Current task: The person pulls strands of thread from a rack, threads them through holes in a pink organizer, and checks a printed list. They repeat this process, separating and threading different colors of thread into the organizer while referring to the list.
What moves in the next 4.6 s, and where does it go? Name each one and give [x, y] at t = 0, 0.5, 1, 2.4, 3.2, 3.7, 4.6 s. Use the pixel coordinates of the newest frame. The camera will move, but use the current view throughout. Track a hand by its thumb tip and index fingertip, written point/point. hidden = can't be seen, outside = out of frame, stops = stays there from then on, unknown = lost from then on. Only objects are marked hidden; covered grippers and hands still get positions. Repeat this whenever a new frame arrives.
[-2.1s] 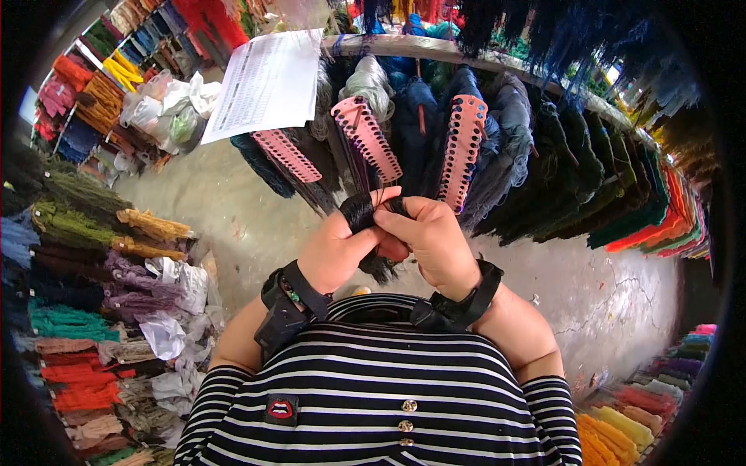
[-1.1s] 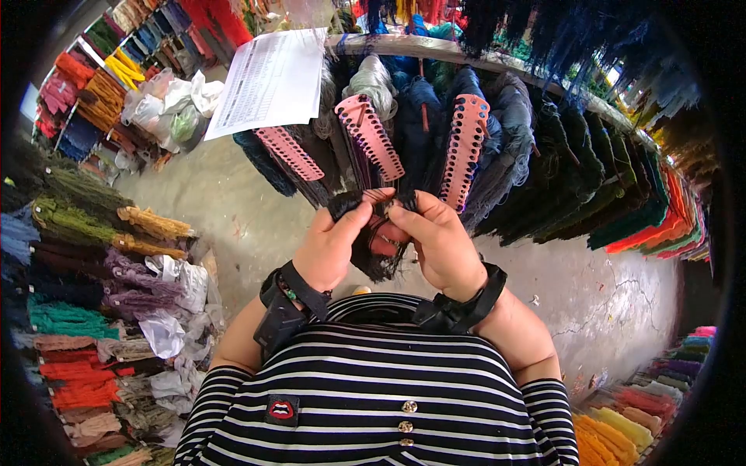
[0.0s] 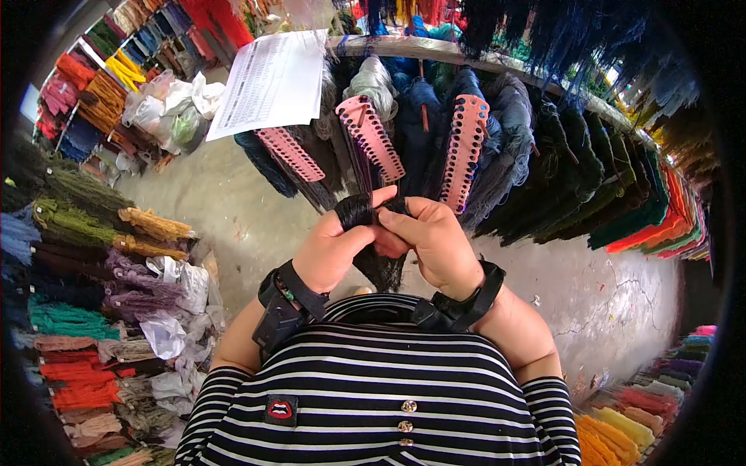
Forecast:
large black thread bundle: [357, 211] [358, 211] [353, 205] [256, 306] [450, 261] [454, 257] [377, 168]
thin bunch of black thread strands: hidden hidden hidden [612, 293] [483, 302] [506, 279] [471, 183]
left hand: [374, 231]/[391, 193] [376, 232]/[394, 197] [371, 204]/[390, 195] [215, 262]/[219, 255] [475, 272]/[476, 286] [485, 267]/[487, 270] [398, 171]/[405, 172]
right hand: [383, 212]/[382, 225] [390, 213]/[395, 231] [394, 206]/[384, 208] [639, 256]/[641, 245] [503, 289]/[493, 278] [535, 259]/[523, 257] [463, 179]/[475, 184]

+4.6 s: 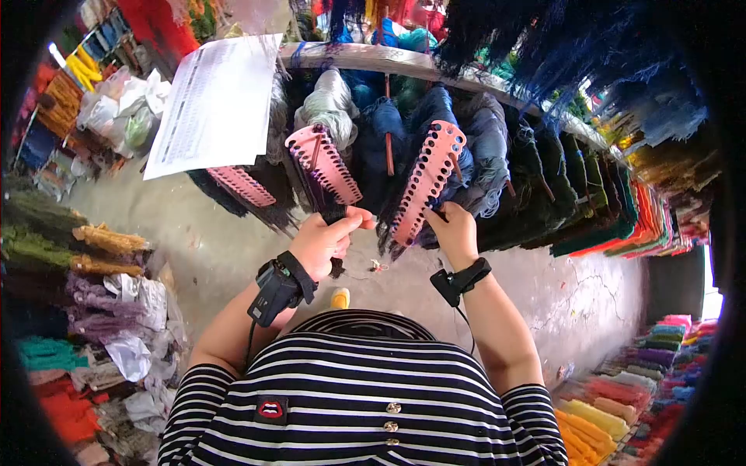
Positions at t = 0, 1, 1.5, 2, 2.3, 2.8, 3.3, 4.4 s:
large black thread bundle: [333, 214] [379, 208] [378, 206] [387, 207] [391, 205] [387, 207] [392, 208] [392, 203]
thin bunch of black thread strands: [436, 217] [476, 239] [425, 228] [427, 235] [426, 232] [427, 233] [430, 234] [439, 230]
pink perforated thread organizer: [427, 182] [435, 224] [430, 222] [434, 218] stops
left hand: [357, 219]/[365, 218] [415, 225]/[412, 212] [411, 224]/[412, 205] [421, 227]/[421, 198] stops
right hand: [427, 214]/[440, 217] [469, 233]/[470, 229] [431, 221]/[423, 232] [431, 217]/[437, 237] [432, 219]/[440, 232] [432, 225]/[443, 209] [435, 225]/[446, 214] [436, 238]/[449, 222]

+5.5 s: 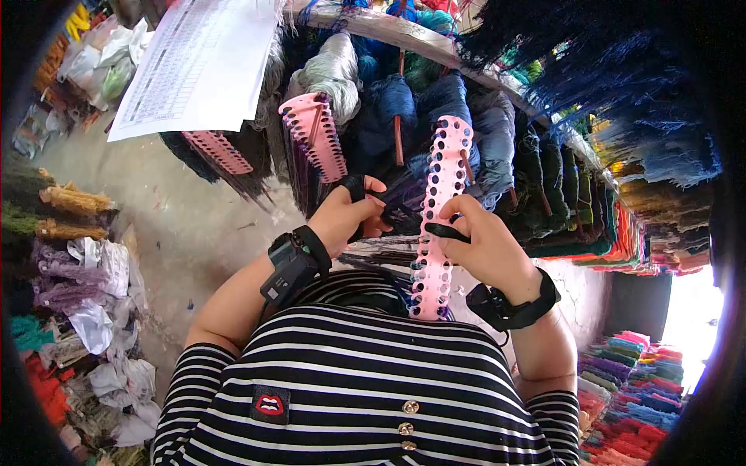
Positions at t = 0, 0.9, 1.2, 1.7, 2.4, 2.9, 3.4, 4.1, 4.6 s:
large black thread bundle: [353, 188] [346, 182] [345, 181] [351, 190] [371, 194] [401, 207] [351, 194] [313, 202] [379, 209]
thin bunch of black thread strands: [437, 230] [437, 229] [436, 230] [436, 230] [436, 233] [441, 239] [422, 230] [412, 225] [426, 229]
left hand: [381, 205]/[381, 189] [363, 192]/[375, 170] [369, 193]/[380, 178] [383, 208]/[387, 185] [399, 226]/[414, 173] [424, 254]/[447, 197] [377, 231]/[390, 175] [339, 225]/[345, 190] [403, 228]/[403, 220]
right hand: [449, 243]/[449, 219] [444, 245]/[447, 221] [444, 245]/[448, 220] [442, 244]/[447, 221] [459, 244]/[455, 229] [462, 224]/[462, 228] [442, 218]/[427, 220] [444, 218]/[428, 223] [442, 216]/[430, 226]

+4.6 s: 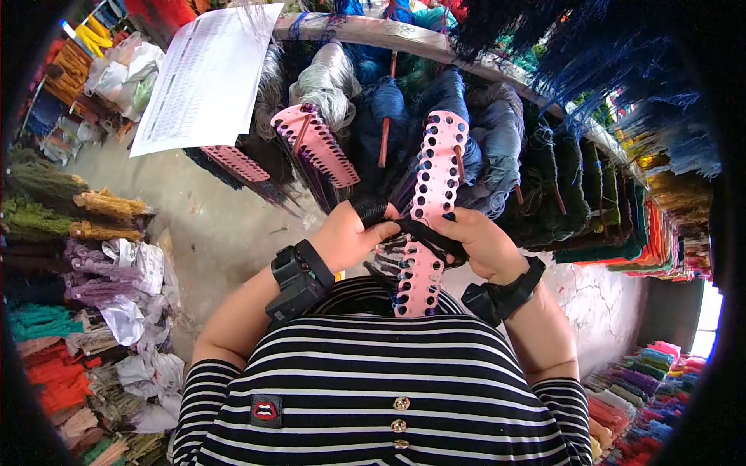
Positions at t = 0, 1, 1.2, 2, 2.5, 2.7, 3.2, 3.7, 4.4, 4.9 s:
large black thread bundle: [369, 211] [303, 212] [371, 215] [368, 217] [302, 217] [308, 218] [371, 212] [274, 240] [180, 252] [137, 172]
thin bunch of black thread strands: [417, 231] [395, 225] [416, 229] [409, 226] [367, 230] [372, 233] [396, 221] [343, 232] [357, 218] hidden
pink perforated thread organizer: [430, 210] [433, 212] [433, 211] [434, 214] [433, 213] [435, 214] [427, 214] [426, 213] [442, 177] [391, 156]
left hand: [394, 230]/[395, 222] [341, 229]/[342, 208] [401, 238]/[404, 222] [395, 233]/[396, 229] [317, 216]/[322, 222] [330, 224]/[336, 210] [395, 220]/[397, 222] [286, 233]/[301, 225] [171, 229]/[185, 227] [124, 149]/[149, 143]
right hand: [433, 217]/[423, 228] [436, 215]/[424, 218] [435, 216]/[423, 221] [438, 219]/[428, 226] [438, 220]/[432, 229] [437, 220]/[430, 230] [433, 218]/[426, 228] [432, 217]/[422, 224] [438, 219]/[456, 200] [190, 171]/[176, 134]

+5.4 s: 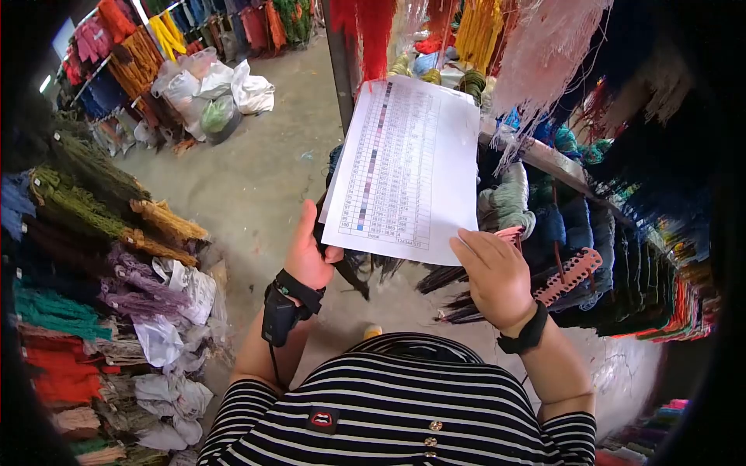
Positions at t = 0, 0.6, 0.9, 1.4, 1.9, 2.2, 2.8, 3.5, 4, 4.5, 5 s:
large black thread bundle: [330, 248] [319, 241] [316, 249] [316, 253] [336, 283] [313, 269] [317, 256] [310, 232] [325, 247] [310, 227] [309, 230]
stapled printed paper list: [406, 170] [409, 187] [409, 192] [408, 193] [402, 183] [401, 183] [401, 185] [403, 185] [405, 182] [406, 181] [415, 187]
left hand: [308, 200]/[341, 204] [340, 242]/[345, 243] [344, 251]/[349, 239] [346, 248]/[351, 247] [306, 237]/[330, 251] [312, 248]/[325, 259] [304, 225]/[329, 235] [314, 222]/[336, 230] [317, 216]/[340, 224] [332, 222]/[342, 221] [333, 226]/[340, 226]
right hand: [475, 266]/[459, 241] [489, 281]/[476, 258] [502, 284]/[491, 265] [504, 283]/[496, 261] [489, 276]/[482, 250] [479, 277]/[476, 249] [479, 284]/[473, 250] [476, 285]/[475, 261] [481, 275]/[477, 260] [486, 264]/[487, 254] [524, 216]/[520, 207]

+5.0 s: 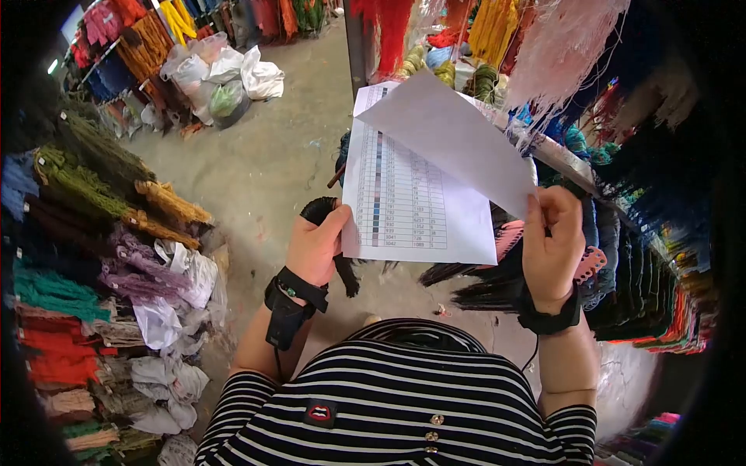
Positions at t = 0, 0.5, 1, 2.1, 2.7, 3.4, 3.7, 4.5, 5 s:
large black thread bundle: [318, 211] [319, 209] [319, 211] [316, 242] [317, 223] [323, 224] [324, 230] [327, 234] [331, 228]
stapled printed paper list: [425, 175] [412, 173] [411, 170] [428, 180] [434, 191] [429, 209] [430, 214] [429, 217] [434, 215]
left hand: [343, 208]/[349, 208] [343, 206]/[351, 209] [344, 205]/[350, 212] [343, 244]/[345, 249] [323, 210]/[347, 220] [355, 231]/[364, 223] [356, 236]/[364, 229] [359, 239]/[370, 231] [364, 234]/[374, 226]
right hand: [535, 207]/[532, 198] [483, 257]/[488, 240] [513, 219]/[514, 216] [592, 198]/[596, 193] [601, 233]/[606, 227] [604, 250]/[609, 243] [597, 250]/[603, 242] [582, 245]/[588, 237] [580, 245]/[588, 235]

